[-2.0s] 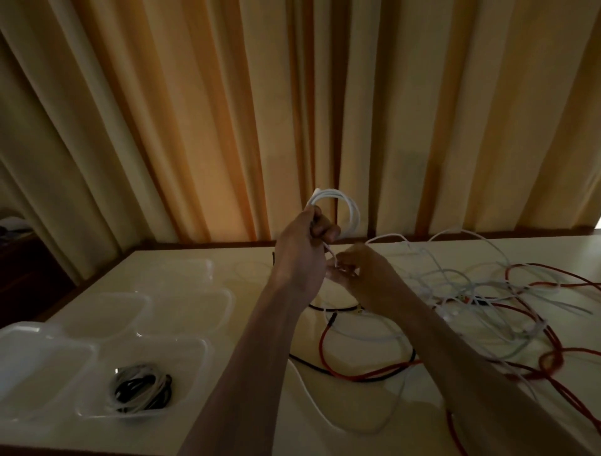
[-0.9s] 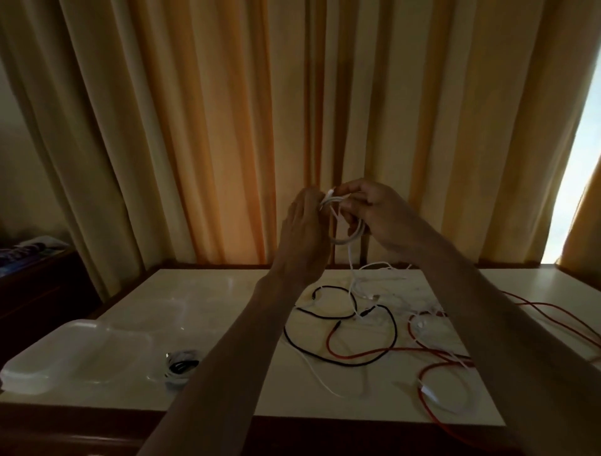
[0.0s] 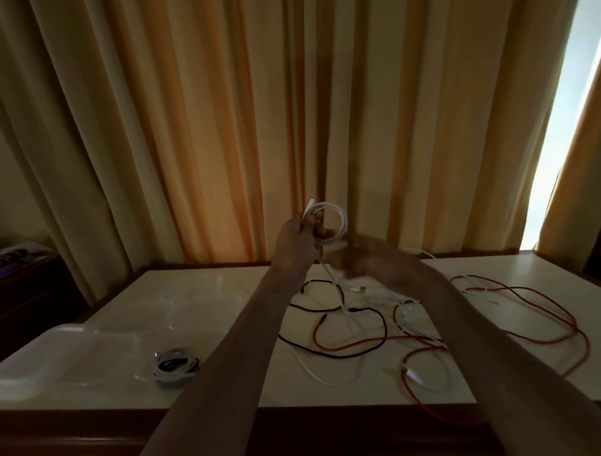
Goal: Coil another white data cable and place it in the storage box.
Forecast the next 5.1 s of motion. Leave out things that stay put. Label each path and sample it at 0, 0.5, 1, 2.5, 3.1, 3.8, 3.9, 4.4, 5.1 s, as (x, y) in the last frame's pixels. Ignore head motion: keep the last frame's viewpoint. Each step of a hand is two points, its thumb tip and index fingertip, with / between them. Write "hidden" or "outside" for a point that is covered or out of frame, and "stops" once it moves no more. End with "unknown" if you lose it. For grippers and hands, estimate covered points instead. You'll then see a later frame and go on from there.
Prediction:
white data cable: (326, 222) (320, 233) (315, 236) (326, 248) (332, 260) (314, 230) (313, 235) (312, 246) (335, 258)
left hand: (308, 218)/(325, 220) (302, 233)/(310, 218) (310, 234)/(323, 243) (309, 240)/(326, 247) (318, 247)/(329, 256) (297, 224)/(311, 231) (297, 227)/(310, 234) (301, 236)/(314, 248) (320, 257)/(326, 244)
right hand: (333, 268)/(323, 254) (348, 245)/(345, 250) (317, 227)/(314, 227) (339, 256)/(333, 234) (368, 305)/(371, 308) (354, 235)/(346, 227) (351, 246)/(344, 246) (362, 237)/(358, 223) (328, 241)/(320, 238)

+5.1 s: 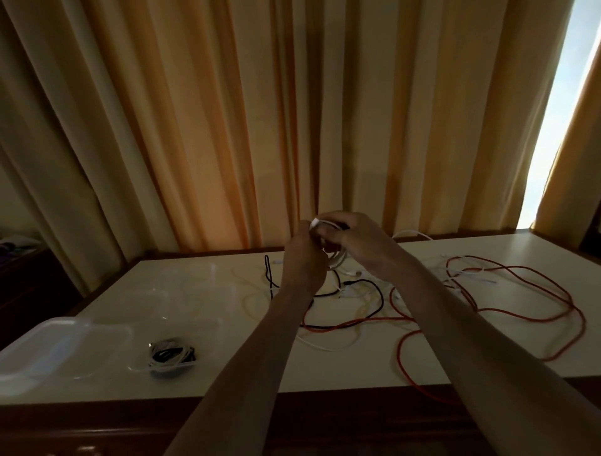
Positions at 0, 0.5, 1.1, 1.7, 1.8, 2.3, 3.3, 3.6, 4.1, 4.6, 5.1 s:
white data cable: (329, 243) (332, 240) (341, 246) (323, 234) (315, 229) (314, 235) (331, 248) (334, 248) (335, 255) (334, 260) (341, 263)
left hand: (314, 241)/(320, 228) (325, 256)/(312, 240) (335, 236)/(331, 250) (306, 226)/(318, 238) (297, 224)/(309, 234) (303, 229)/(302, 232) (318, 234)/(324, 244) (319, 236)/(333, 243) (319, 237)/(327, 255) (327, 235)/(334, 250) (328, 244)/(336, 243)
right hand: (321, 225)/(313, 222) (336, 228)/(321, 228) (351, 237)/(342, 239) (347, 228)/(349, 230) (351, 243)/(359, 243) (326, 245)/(329, 232) (347, 237)/(336, 246) (357, 254)/(352, 239) (358, 244)/(354, 229) (337, 259)/(340, 241) (343, 260)/(344, 250)

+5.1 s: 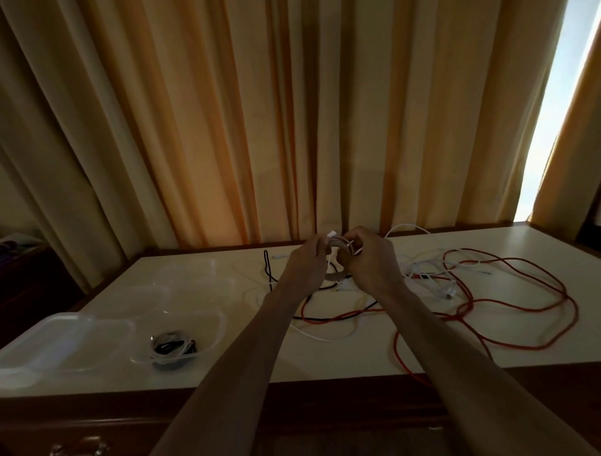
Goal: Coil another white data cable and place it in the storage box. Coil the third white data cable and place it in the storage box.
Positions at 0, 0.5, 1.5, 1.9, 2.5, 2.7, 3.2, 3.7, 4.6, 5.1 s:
white data cable: (338, 256) (319, 265) (198, 291) (198, 297) (212, 292) (212, 292) (219, 291) stops
white data cable: hidden hidden hidden hidden hidden hidden hidden (342, 278) (358, 235) (334, 261)
left hand: (326, 238)/(334, 237) (307, 259)/(304, 255) (180, 284)/(178, 284) (177, 285)/(183, 288) (183, 281)/(188, 263) (185, 283)/(197, 269) (255, 258)/(268, 257) (332, 267)/(321, 261) (317, 251)/(317, 234) (332, 253)/(340, 244)
right hand: (340, 253)/(341, 243) (323, 254)/(330, 246) (210, 288)/(216, 288) (211, 287)/(215, 291) (203, 277)/(211, 271) (206, 276)/(214, 267) (282, 267)/(275, 263) (354, 265)/(347, 265) (354, 239)/(352, 237) (338, 267)/(324, 278)

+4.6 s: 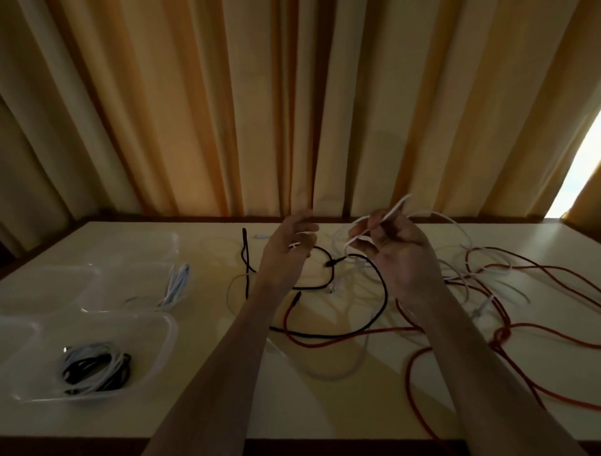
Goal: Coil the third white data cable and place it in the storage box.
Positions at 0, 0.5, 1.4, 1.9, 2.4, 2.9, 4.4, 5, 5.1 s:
white data cable: (376, 226) (338, 260) (352, 217) (318, 230) (366, 146) (365, 143) (297, 249) (302, 237) (315, 226)
left hand: (313, 239)/(316, 216) (334, 245)/(347, 234) (308, 218)/(346, 235) (314, 228)/(333, 231) (271, 207)/(309, 207) (341, 234)/(342, 218) (295, 215)/(306, 210) (293, 207)/(295, 196) (300, 207)/(300, 192)
right hand: (369, 230)/(368, 228) (342, 270)/(322, 283) (381, 175)/(372, 172) (368, 267)/(349, 257) (355, 182)/(350, 188) (357, 153)/(342, 158) (328, 229)/(328, 206) (354, 199)/(350, 207) (368, 166)/(362, 173)

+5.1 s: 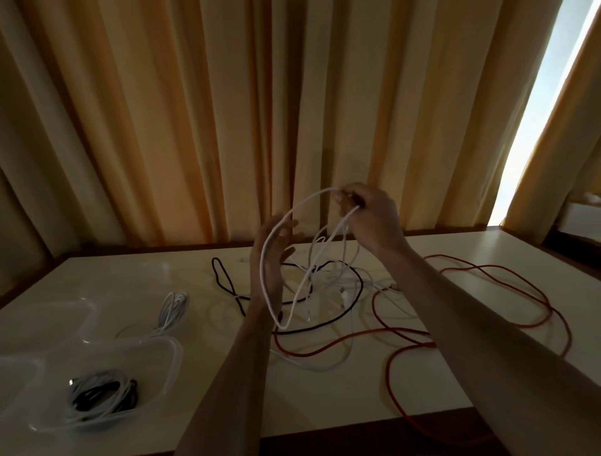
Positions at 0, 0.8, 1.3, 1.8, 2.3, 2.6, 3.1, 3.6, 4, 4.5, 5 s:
white data cable: (300, 245) (348, 244) (381, 237) (307, 242) (312, 231) (290, 232) (302, 234) (317, 241) (313, 243) (316, 247) (300, 249)
left hand: (286, 230)/(285, 218) (308, 256)/(324, 268) (302, 243)/(292, 220) (276, 229)/(287, 222) (280, 229)/(307, 234) (249, 227)/(280, 236) (278, 231)/(296, 225) (308, 239)/(320, 235) (306, 240)/(310, 235) (296, 238)/(315, 247) (281, 231)/(305, 242)
right hand: (340, 193)/(335, 199) (362, 169)/(354, 165) (340, 160)/(331, 152) (340, 221)/(348, 214) (357, 233)/(359, 220) (326, 251)/(311, 253) (315, 254)/(310, 248) (313, 255)/(306, 254) (318, 250)/(322, 232) (340, 232)/(343, 229) (316, 255)/(310, 248)

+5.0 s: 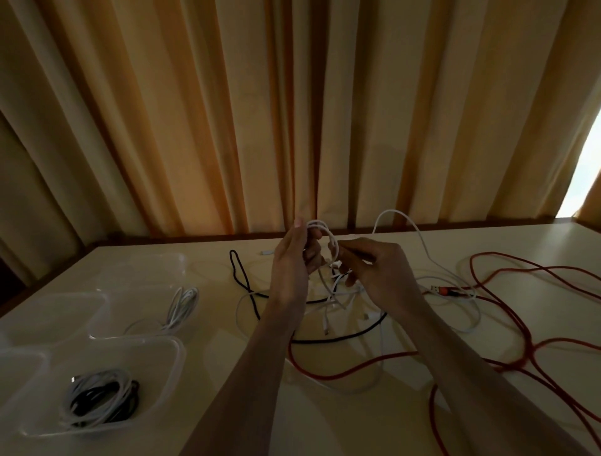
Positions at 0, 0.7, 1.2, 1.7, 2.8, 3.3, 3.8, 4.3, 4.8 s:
white data cable: (321, 243) (351, 227) (340, 225) (346, 237) (334, 246) (337, 251) (326, 238) (320, 218) (320, 221)
left hand: (298, 222)/(326, 235) (335, 237)/(332, 240) (327, 226)/(335, 228) (328, 254)/(335, 223) (334, 241)/(332, 226) (332, 243)/(336, 231) (318, 231)/(336, 236) (292, 212)/(311, 217) (298, 223)/(320, 226)
right hand: (340, 250)/(333, 243) (365, 227)/(359, 229) (353, 232)/(345, 236) (360, 232)/(357, 229) (352, 240)/(349, 223) (351, 240)/(346, 217) (352, 229)/(350, 206) (323, 253)/(316, 248) (335, 231)/(347, 202)

